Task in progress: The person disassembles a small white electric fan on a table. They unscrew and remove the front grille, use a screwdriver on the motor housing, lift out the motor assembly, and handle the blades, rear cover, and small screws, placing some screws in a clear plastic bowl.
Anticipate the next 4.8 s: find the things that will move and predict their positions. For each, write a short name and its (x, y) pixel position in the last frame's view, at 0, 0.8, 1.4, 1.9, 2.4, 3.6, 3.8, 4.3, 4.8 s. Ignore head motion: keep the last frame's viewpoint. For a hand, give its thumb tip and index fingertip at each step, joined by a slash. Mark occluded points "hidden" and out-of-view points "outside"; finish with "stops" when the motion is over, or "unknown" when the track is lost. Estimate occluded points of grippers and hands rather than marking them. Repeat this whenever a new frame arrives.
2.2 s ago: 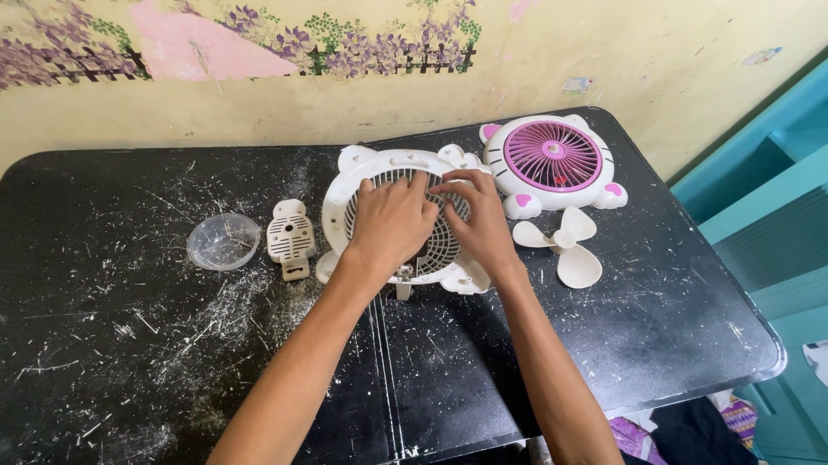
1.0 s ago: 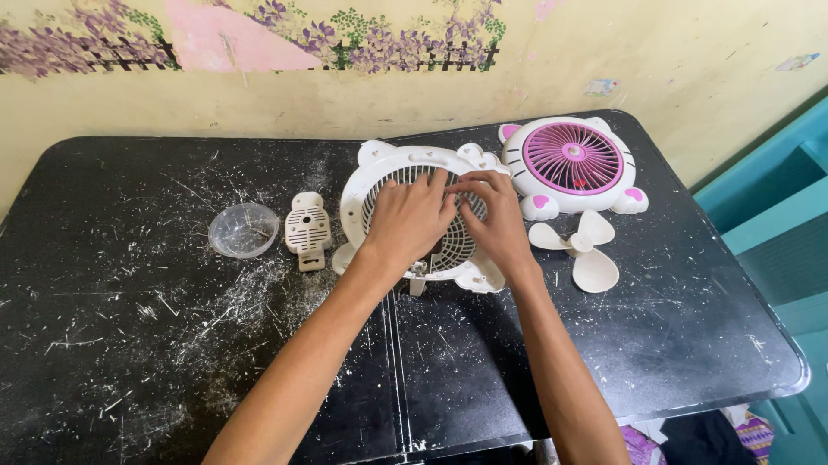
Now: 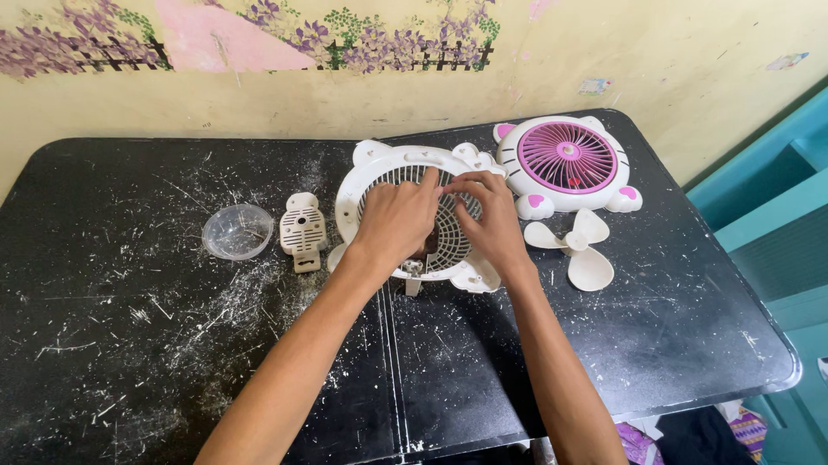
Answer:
yellow screwdriver with clear handle: hidden hidden hidden (399, 200) (396, 212) (346, 160) (272, 170) (227, 197) (353, 178)
small metal screw: hidden hidden hidden hidden hidden (378, 186) (303, 205) hidden hidden
left hand: (435, 195)/(424, 190) (427, 188)/(421, 185) (424, 189)/(420, 188) (383, 183)/(385, 186) (383, 204)/(388, 206) (330, 187)/(337, 169) (284, 193)/(280, 175) (236, 219)/(230, 202) (346, 185)/(344, 181)
right hand: (459, 204)/(448, 190) (457, 206)/(447, 195) (456, 206)/(447, 196) (437, 236)/(446, 229) (435, 232)/(447, 223) (382, 192)/(387, 184) (313, 205)/(319, 196) (274, 238)/(268, 229) (401, 189)/(397, 175)

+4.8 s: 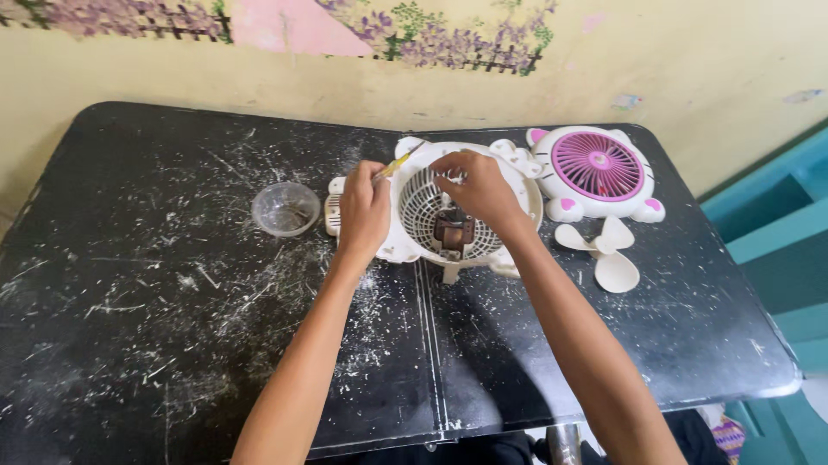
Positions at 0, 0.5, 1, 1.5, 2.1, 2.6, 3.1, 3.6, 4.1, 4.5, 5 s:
white fan housing with grille: (459, 207) (462, 207) (472, 199) (473, 192) (474, 192) (455, 187) (442, 188) stops
yellow screwdriver with clear handle: (391, 168) (384, 177) (395, 173) (392, 173) (394, 174) (377, 169) (369, 171) (396, 129) (420, 152) (424, 157) (426, 158)
cylindrical motor rotor with shaft: hidden hidden hidden hidden hidden (467, 192) (471, 186) (460, 166) (453, 154) (451, 162) (455, 170)
black motor bearing bracket: (453, 217) (453, 217) (465, 210) (470, 201) (469, 201) (478, 186) (483, 188) (471, 158) (465, 149) (462, 157) (479, 163)
left hand: (384, 174)/(380, 170) (390, 187)/(383, 200) (395, 182)/(392, 188) (394, 181)/(391, 188) (396, 182)/(393, 190) (382, 178)/(379, 191) (374, 188)/(370, 200) (382, 143)/(390, 143) (454, 172)/(439, 136) (452, 177)/(441, 150) (457, 184)/(445, 168)
right hand: (438, 183)/(434, 169) (490, 191)/(479, 181) (468, 226)/(472, 207) (462, 213)/(470, 194) (462, 211)/(475, 197) (479, 196)/(483, 184) (493, 183)/(482, 180) (479, 164)/(473, 158) (477, 151)/(468, 153) (470, 167)/(465, 156) (480, 177)/(483, 159)

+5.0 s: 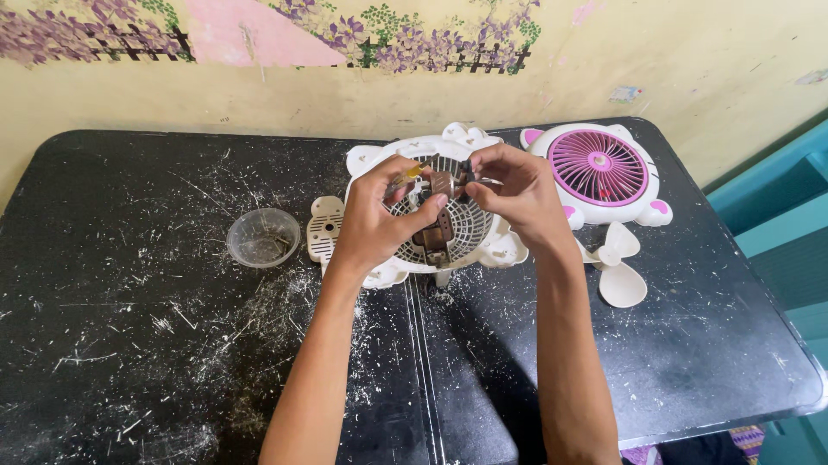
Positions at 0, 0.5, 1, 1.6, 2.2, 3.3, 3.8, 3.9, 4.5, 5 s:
yellow screwdriver with clear handle: (409, 174) (403, 172) (403, 177) (403, 180) (399, 177) (353, 163) (359, 153) (360, 154) (368, 165) (381, 168)
cylindrical motor rotor with shaft: (441, 185) (435, 186) (433, 192) (434, 198) (428, 197) (389, 172) (396, 161) (398, 162) (417, 174) (425, 175)
black motor bearing bracket: (466, 178) (463, 186) (469, 193) (472, 201) (464, 203) (522, 178) (479, 151) (486, 153) (493, 169) (490, 172)
left hand: (443, 202)/(431, 183) (432, 208)/(432, 181) (430, 212)/(435, 187) (428, 213)/(434, 189) (419, 209)/(432, 190) (388, 196)/(389, 168) (399, 177)/(383, 158) (402, 177)/(385, 159) (418, 192)/(401, 169) (427, 197)/(408, 169)
right hand: (469, 190)/(472, 170) (501, 186)/(470, 172) (493, 195)/(463, 187) (494, 208)/(466, 201) (485, 211)/(459, 206) (528, 166)/(510, 175) (483, 158)/(468, 135) (492, 160)/(473, 133) (513, 179)/(478, 134) (507, 177)/(475, 149)

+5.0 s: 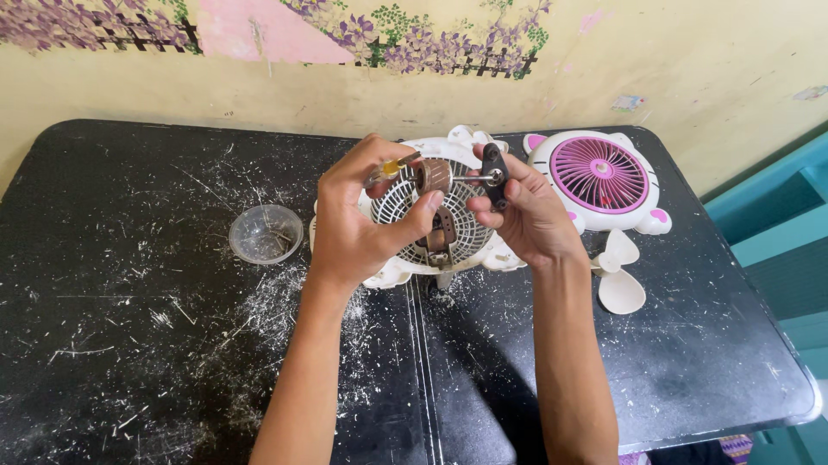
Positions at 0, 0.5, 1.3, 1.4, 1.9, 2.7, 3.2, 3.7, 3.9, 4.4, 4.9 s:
yellow screwdriver with clear handle: (389, 168) (390, 167) (403, 170) (401, 166) (403, 152) (568, 264) (552, 264) (551, 267) (548, 268) (553, 250) (407, 181)
cylindrical motor rotor with shaft: (433, 176) (431, 172) (435, 171) (436, 168) (443, 162) (578, 259) (557, 259) (562, 266) (563, 267) (569, 272) (576, 278)
black motor bearing bracket: (494, 176) (484, 167) (481, 160) (486, 155) (518, 172) (557, 257) (574, 294) stops
left hand: (434, 198)/(416, 170) (435, 191)/(415, 167) (442, 186)/(416, 178) (440, 187)/(418, 167) (448, 177)/(426, 160) (581, 272)/(572, 254) (557, 274)/(558, 250) (547, 275)/(553, 251) (535, 274)/(544, 245) (543, 268)/(550, 245) (403, 194)/(406, 174)
right hand: (512, 180)/(480, 152) (505, 168)/(479, 150) (495, 174)/(485, 143) (500, 166)/(491, 138) (517, 194)/(534, 142) (569, 292)/(590, 258) (592, 271)/(588, 258) (584, 285)/(583, 277) (608, 275)/(596, 266) (565, 226)/(568, 221) (454, 212)/(448, 196)

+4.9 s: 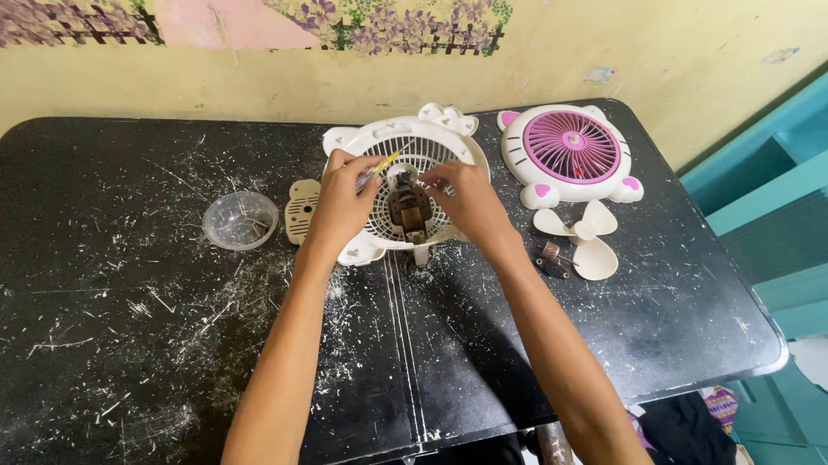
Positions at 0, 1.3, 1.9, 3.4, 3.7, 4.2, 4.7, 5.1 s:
yellow screwdriver with clear handle: (383, 164) (369, 169) (369, 168) (377, 162) (393, 157) (520, 174) (519, 184) (425, 162)
brown motor stator with coil: (410, 212) (414, 211) (435, 158) hidden (443, 239) stops
black motor bearing bracket: hidden hidden (414, 207) (414, 197) (445, 174) (551, 217) (544, 233) hidden
left hand: (379, 178)/(382, 158) (376, 168)/(372, 161) (375, 167)/(370, 160) (384, 162)/(379, 154) (400, 157)/(395, 149) (534, 185)/(533, 172) (532, 193)/(531, 183) (434, 166)/(430, 158)
right hand: (431, 193)/(424, 177) (422, 192)/(417, 189) (450, 137)/(452, 131) (430, 203)/(423, 191) (457, 192)/(461, 170) (555, 230)/(562, 216) (554, 244)/(554, 238) (490, 178)/(507, 154)

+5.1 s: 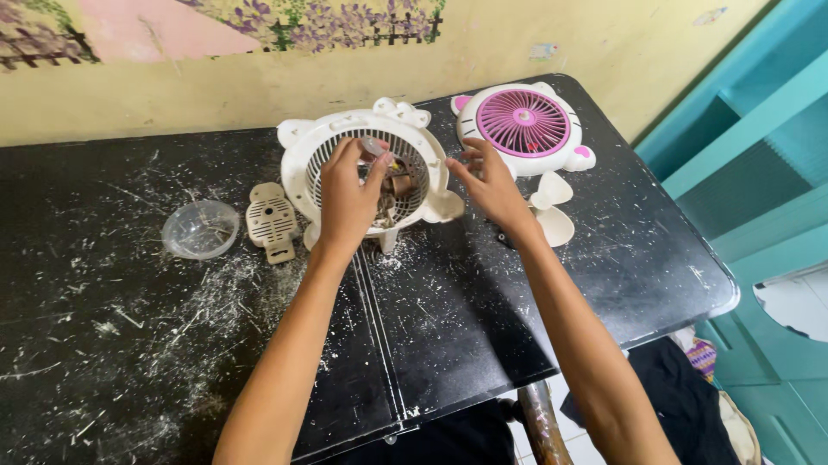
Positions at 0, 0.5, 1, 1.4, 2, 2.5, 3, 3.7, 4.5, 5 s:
white fan housing with grille: (365, 173) (361, 195) (371, 222) (377, 229) (378, 232) (378, 232) (375, 233) (367, 237) stops
yellow screwdriver with clear handle: (379, 152) (334, 189) (340, 182) (360, 186) (360, 189) (361, 188) (353, 192) (370, 188) (373, 218) hidden
left hand: (389, 156)/(384, 148) (344, 195)/(327, 195) (351, 185)/(348, 176) (364, 191)/(359, 183) (362, 190)/(355, 183) (363, 192)/(357, 184) (359, 194)/(348, 188) (373, 194)/(365, 171) (348, 216)/(348, 217) (358, 198)/(377, 155)
right hand: (448, 162)/(464, 138) (425, 190)/(437, 151) (416, 223)/(433, 148) (412, 207)/(395, 152) (426, 215)/(391, 161) (425, 212)/(390, 161) (422, 207)/(385, 156) (421, 200)/(379, 163) (423, 206)/(378, 168) (418, 204)/(388, 160)

